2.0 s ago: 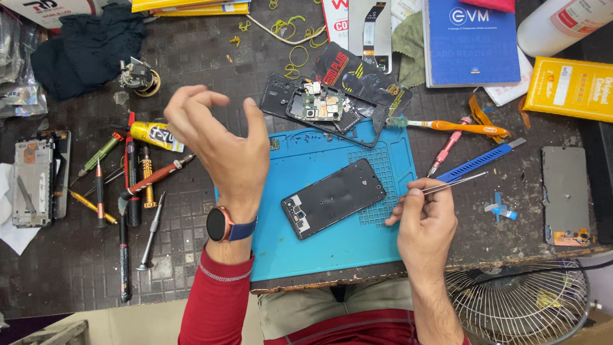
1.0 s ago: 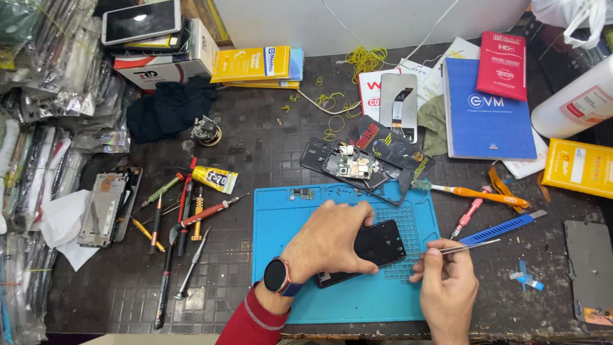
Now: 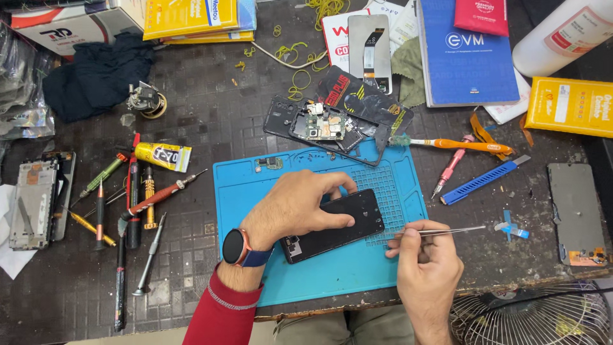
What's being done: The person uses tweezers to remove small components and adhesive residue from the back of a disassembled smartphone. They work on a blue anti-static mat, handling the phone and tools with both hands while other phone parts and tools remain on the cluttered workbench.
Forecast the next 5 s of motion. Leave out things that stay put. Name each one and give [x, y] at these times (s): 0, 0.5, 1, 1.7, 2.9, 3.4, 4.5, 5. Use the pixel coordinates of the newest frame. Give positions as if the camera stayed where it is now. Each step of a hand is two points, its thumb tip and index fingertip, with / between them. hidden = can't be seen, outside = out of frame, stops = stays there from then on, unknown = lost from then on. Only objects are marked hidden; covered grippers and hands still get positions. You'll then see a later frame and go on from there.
metal tweezers: [434, 233] [430, 231] [428, 228] [417, 233] [424, 221] [428, 253] [411, 277] [404, 284]
right hand: [410, 230]/[410, 227] [406, 228]/[407, 226] [403, 226]/[400, 226] [390, 235]/[391, 230] [402, 222]/[399, 222] [394, 241]/[398, 239] [386, 256]/[389, 251] [381, 268]/[378, 262]

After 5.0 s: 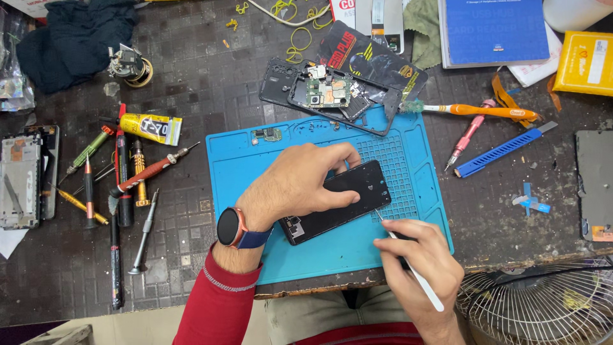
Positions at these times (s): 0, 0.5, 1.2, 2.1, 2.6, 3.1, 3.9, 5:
metal tweezers: [410, 263] [408, 261] [405, 261] [413, 216] [410, 213] [410, 213] [406, 212] [404, 214]
left hand: [355, 199]/[352, 164] [355, 200]/[354, 165] [356, 200]/[351, 172] [352, 192]/[346, 164] [347, 189]/[343, 165] stops
right hand: [386, 246]/[383, 240] [395, 245]/[406, 228] [405, 296]/[379, 242] [409, 222]/[403, 206] [402, 219]/[403, 203] [401, 218]/[404, 200] [401, 218]/[401, 199] [396, 223]/[400, 201]

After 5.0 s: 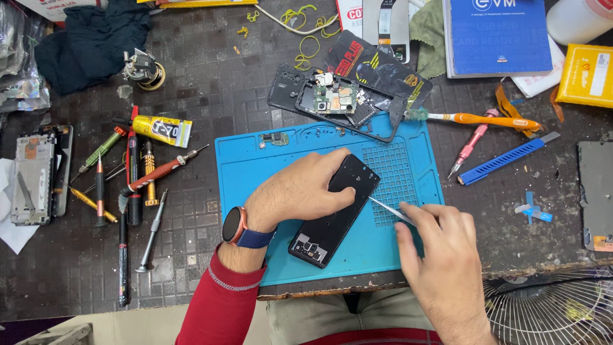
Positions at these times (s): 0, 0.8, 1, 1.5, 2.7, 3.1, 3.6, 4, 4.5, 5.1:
right hand: [400, 230]/[405, 207] [402, 233]/[400, 215] [401, 232]/[402, 212] [402, 233]/[404, 216] [402, 232]/[405, 211] [402, 227]/[405, 211] [402, 227]/[408, 208] [401, 229]/[406, 207] [400, 229]/[402, 211] [398, 234]/[401, 221]

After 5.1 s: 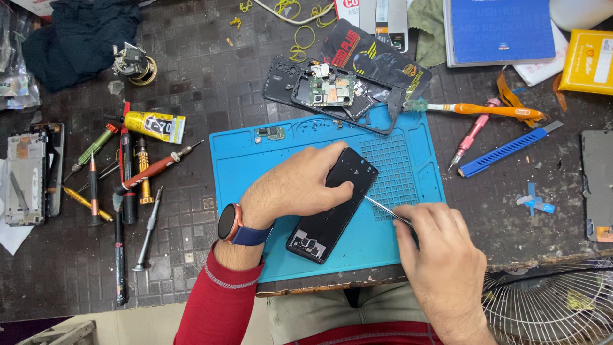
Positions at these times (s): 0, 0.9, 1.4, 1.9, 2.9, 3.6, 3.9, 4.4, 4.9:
metal tweezers: [404, 220] [402, 218] [406, 204] [410, 199] [409, 183] [409, 185] [409, 188] [411, 184] [405, 191]
left hand: [348, 188]/[345, 163] [349, 187]/[348, 160] [351, 180]/[354, 163] [348, 179]/[351, 159] [353, 182]/[349, 154] [355, 193]/[362, 175] [350, 188]/[360, 178] [355, 190]/[360, 184] [348, 187]/[359, 174]
right hand: [397, 226]/[400, 213] [396, 223]/[402, 213] [404, 210]/[402, 196] [405, 204]/[408, 191] [402, 187]/[402, 175] [400, 187]/[400, 176] [397, 193]/[392, 177] [399, 190]/[395, 171] [393, 196]/[391, 178]

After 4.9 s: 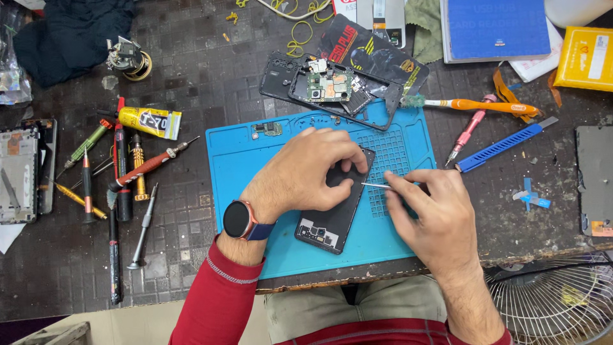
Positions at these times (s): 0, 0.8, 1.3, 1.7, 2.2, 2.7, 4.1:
left hand: [345, 186]/[356, 172] [345, 187]/[355, 174] [344, 186]/[353, 173] [355, 191]/[364, 180] [359, 194]/[368, 189] [340, 188]/[366, 181] [361, 183]/[350, 179]
right hand: [391, 194]/[388, 176] [400, 202]/[395, 183] [402, 206]/[400, 191] [402, 206]/[396, 184] [397, 209]/[394, 191] [399, 205]/[398, 187] [403, 188]/[402, 178]

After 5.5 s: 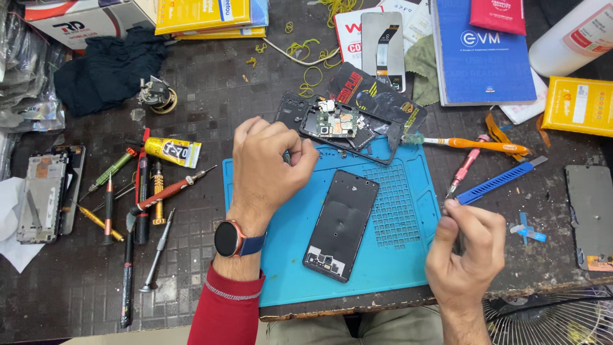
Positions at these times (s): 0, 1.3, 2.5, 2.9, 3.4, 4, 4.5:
black smartphone display frame: [341, 225] [341, 225] [341, 225] [341, 225] [352, 218] stops
metal tweezers: [452, 206] [439, 213] [417, 208] [406, 205] stops
left hand: [308, 141]/[292, 162] [334, 190]/[323, 193] [328, 174]/[324, 177] [327, 178]/[324, 180] [339, 186]/[331, 184] [337, 181]/[326, 190] [335, 181]/[325, 187]
right hand: [445, 213]/[454, 204] [431, 215]/[432, 212] [414, 221]/[396, 203] [412, 222]/[390, 200] [404, 218]/[393, 201] stops

